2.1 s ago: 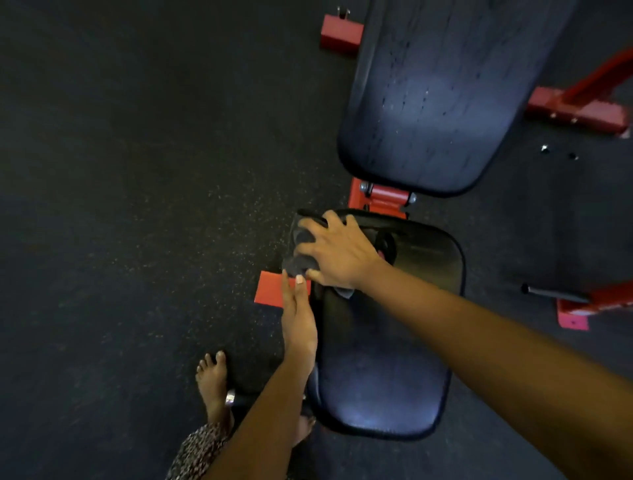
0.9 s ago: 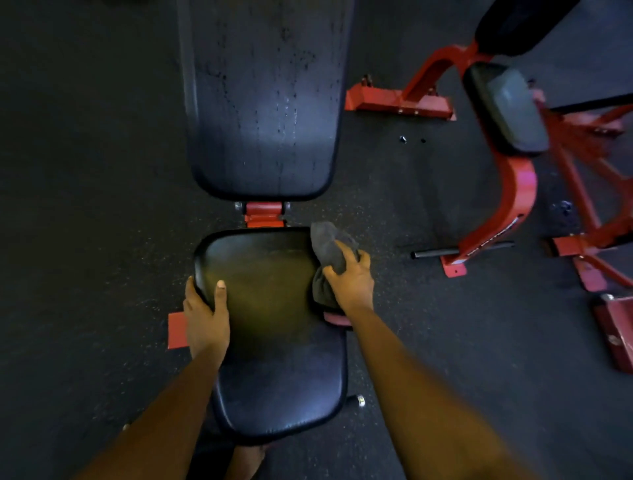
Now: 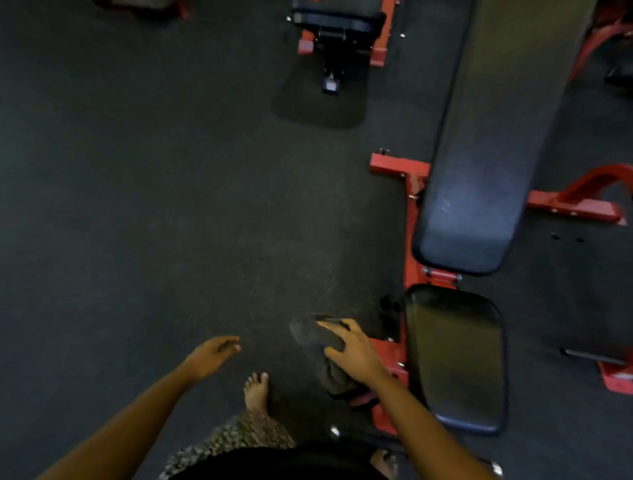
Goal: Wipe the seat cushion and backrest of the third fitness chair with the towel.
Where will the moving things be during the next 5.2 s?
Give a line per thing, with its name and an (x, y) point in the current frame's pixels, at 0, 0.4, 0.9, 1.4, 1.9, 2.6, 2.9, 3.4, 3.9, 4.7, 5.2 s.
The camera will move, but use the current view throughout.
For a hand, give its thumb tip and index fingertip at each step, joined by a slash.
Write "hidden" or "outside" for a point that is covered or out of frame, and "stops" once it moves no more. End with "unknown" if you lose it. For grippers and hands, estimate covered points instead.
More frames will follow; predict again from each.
dark grey towel: (322, 346) (327, 276) (442, 147) outside outside outside outside outside (548, 22) (535, 97) (473, 110)
left hand: (231, 344)/(233, 336) (225, 248)/(229, 243) (382, 100)/(383, 96) outside outside outside outside outside outside/(514, 0) outside/(511, 0) (498, 33)/(527, 58)
right hand: (316, 345)/(312, 317) (325, 278)/(328, 255) (445, 147)/(462, 127) outside outside outside outside outside (556, 14)/(588, 9) (537, 88)/(555, 101) (472, 107)/(493, 115)

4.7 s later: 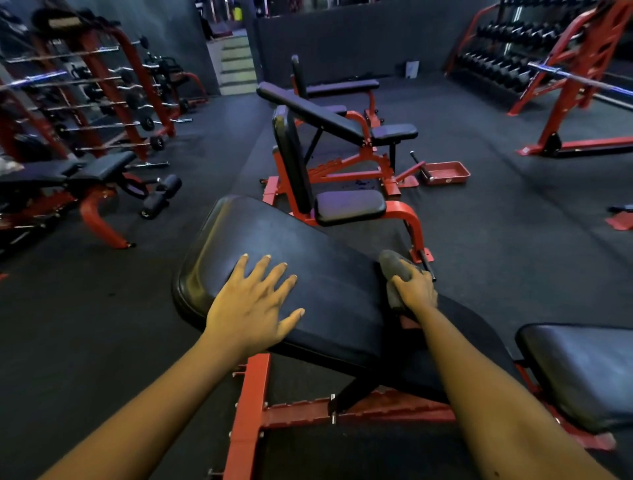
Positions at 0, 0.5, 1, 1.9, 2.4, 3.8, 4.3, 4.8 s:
dark grey towel: (397, 279) (429, 350) (473, 338) (459, 300) (492, 359) (495, 325) (531, 375) (550, 421)
left hand: (294, 313)/(275, 291) (413, 318)/(401, 283) (423, 348)/(411, 311) (409, 343)/(391, 318) (478, 341)/(457, 321) (480, 356)/(458, 338) (480, 358)/(461, 336) (491, 357)/(479, 329)
right hand: (394, 276)/(404, 262) (426, 351)/(445, 325) (478, 333)/(485, 317) (455, 302)/(459, 287) (481, 378)/(484, 348) (490, 323)/(494, 316) (524, 373)/(530, 374) (533, 403)/(546, 433)

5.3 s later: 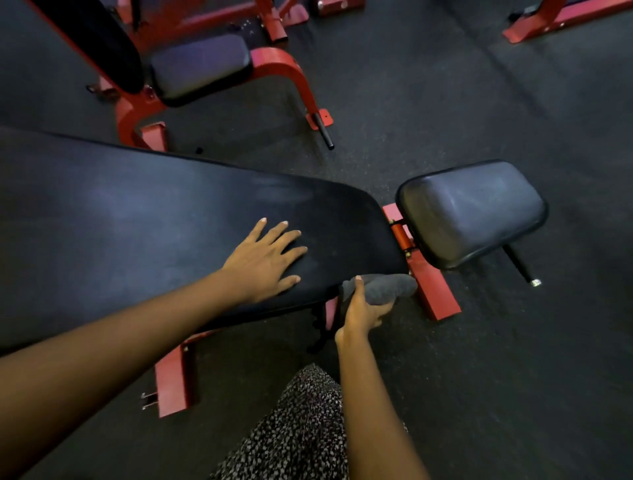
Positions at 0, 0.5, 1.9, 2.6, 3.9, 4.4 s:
dark grey towel: (374, 291) (267, 317) (83, 355) outside outside (118, 140)
left hand: (299, 276)/(303, 240) (123, 329)/(121, 287) outside outside (46, 193)/outside (153, 186)/(115, 173)
right hand: (355, 279)/(386, 298) (232, 310)/(296, 314) (144, 371)/(90, 398) outside outside (117, 139)/(108, 127)

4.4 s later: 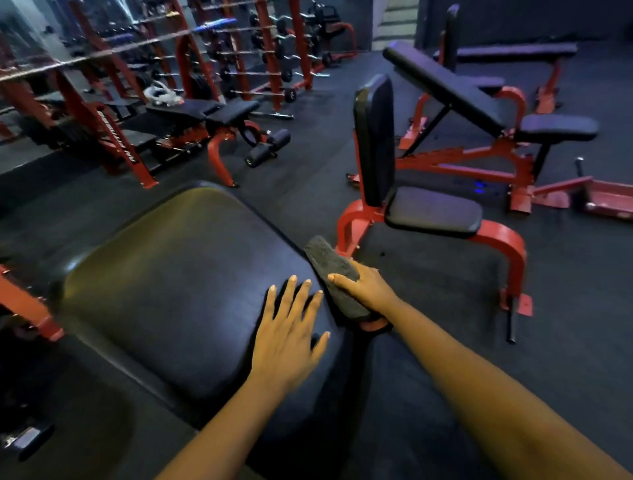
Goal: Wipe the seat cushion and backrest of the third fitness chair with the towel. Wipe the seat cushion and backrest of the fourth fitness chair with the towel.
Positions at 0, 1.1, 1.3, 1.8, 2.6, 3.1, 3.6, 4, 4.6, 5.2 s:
dark grey towel: (334, 277) (504, 426) (520, 439) (517, 437) outside outside hidden hidden hidden hidden
left hand: (329, 337)/(316, 303) (480, 468)/(478, 423) outside/(465, 433) outside/(468, 433) outside/(485, 430) outside unknown
right hand: (334, 280)/(335, 264) (503, 426)/(512, 421) (516, 435)/(522, 438) (508, 430)/(516, 417) outside outside unknown

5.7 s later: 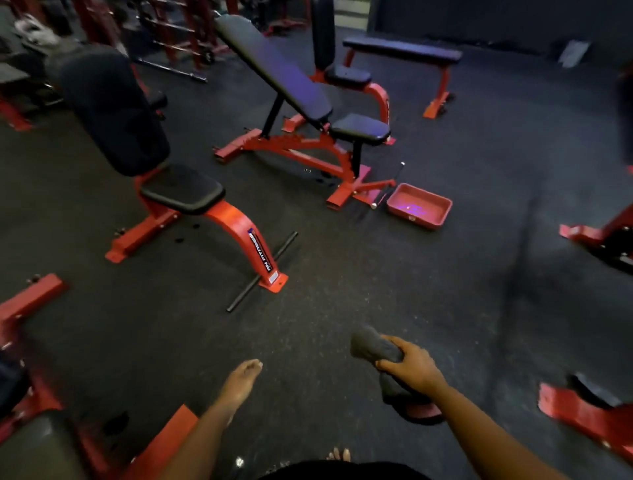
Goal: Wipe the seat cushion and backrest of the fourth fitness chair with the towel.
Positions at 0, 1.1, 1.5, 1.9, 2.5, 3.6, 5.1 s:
dark grey towel: (383, 356) (379, 140) (394, 119) (448, 142) (542, 143) (485, 69) (359, 58)
left hand: (260, 364)/(261, 363) (323, 158)/(321, 162) (350, 123)/(349, 127) (404, 130)/(404, 134) (469, 132)/(468, 136) (464, 91)/(460, 96) (343, 75)/(342, 84)
right hand: (377, 363)/(378, 335) (376, 139)/(375, 139) (394, 115)/(397, 118) (448, 141)/(453, 139) (539, 140)/(542, 138) (486, 69)/(477, 67) (359, 58)/(357, 55)

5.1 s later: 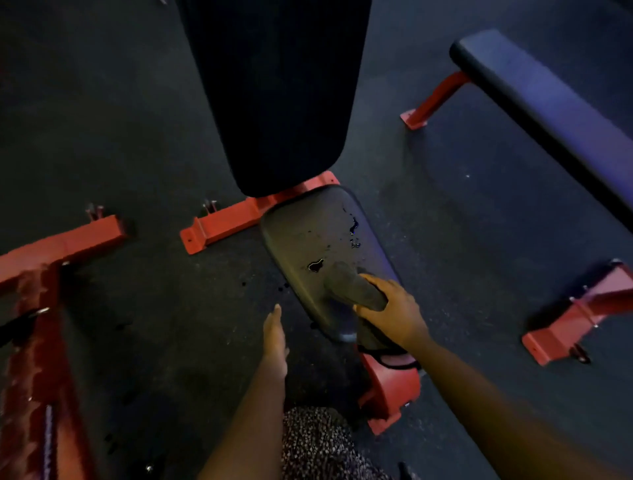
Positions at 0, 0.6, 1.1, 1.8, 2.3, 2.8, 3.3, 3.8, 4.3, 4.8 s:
dark grey towel: (358, 297) (280, 217) (293, 209) (304, 243) (336, 254) (384, 256) (339, 328) (408, 280) (350, 194) (392, 255)
right hand: (354, 304)/(360, 270) (273, 235)/(264, 203) (295, 226)/(281, 203) (298, 258)/(290, 236) (331, 270)/(322, 242) (374, 266)/(373, 241) (336, 352)/(322, 329) (398, 286)/(402, 259) (344, 191)/(349, 171) (390, 254)/(396, 242)

